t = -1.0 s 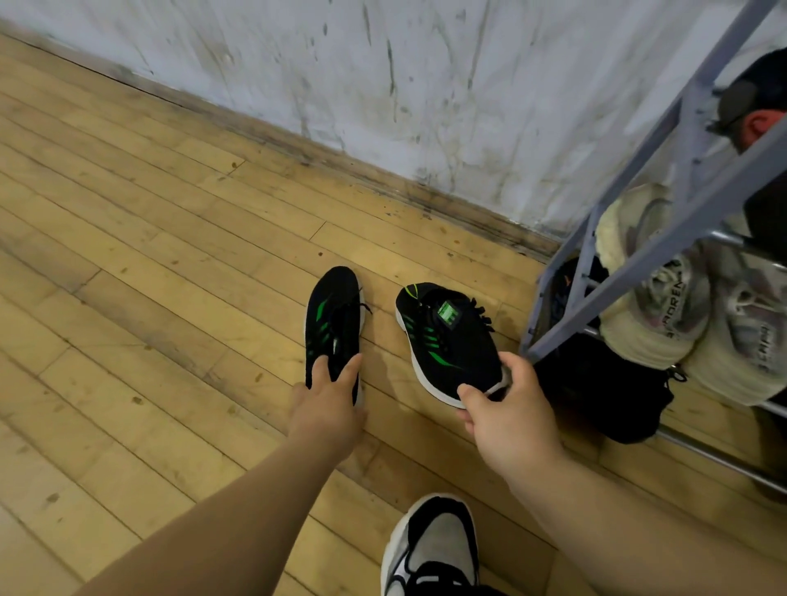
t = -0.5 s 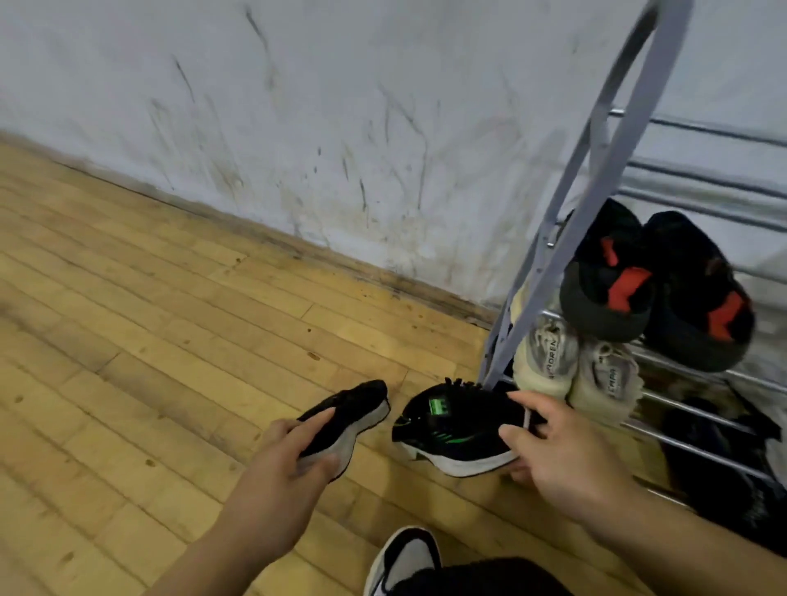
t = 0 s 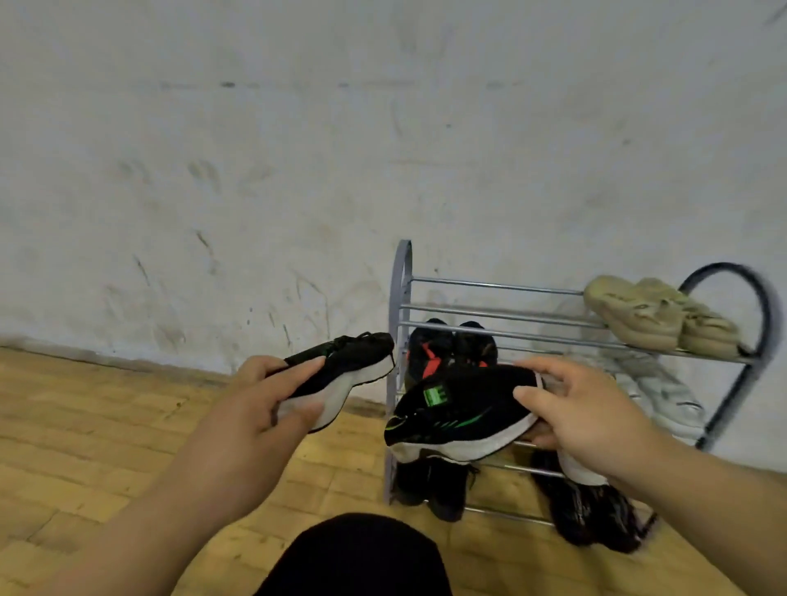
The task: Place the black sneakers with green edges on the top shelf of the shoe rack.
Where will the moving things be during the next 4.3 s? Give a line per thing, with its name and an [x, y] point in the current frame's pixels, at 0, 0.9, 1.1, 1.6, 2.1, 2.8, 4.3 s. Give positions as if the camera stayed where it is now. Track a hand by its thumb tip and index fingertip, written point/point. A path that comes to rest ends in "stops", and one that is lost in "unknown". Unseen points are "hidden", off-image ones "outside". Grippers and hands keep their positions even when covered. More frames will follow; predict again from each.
black sneaker with green stripes: [334, 375] [476, 283] [464, 278] [479, 278] [479, 278] [479, 278] [442, 283]
black sneaker with green stripes: [462, 413] [570, 420] [558, 423] [566, 431] [564, 440] [536, 341] [488, 294]
left hand: [313, 394]/[322, 350] [463, 314]/[450, 296] [453, 308]/[439, 292] [495, 324]/[483, 289] [552, 415]/[579, 367] [507, 303]/[493, 270] [435, 316]/[435, 289]
right hand: [522, 390]/[510, 369] [635, 369]/[618, 354] [614, 375]/[598, 362] [616, 378]/[597, 364] [643, 344]/[621, 331] [558, 387]/[566, 317] [479, 324]/[494, 295]

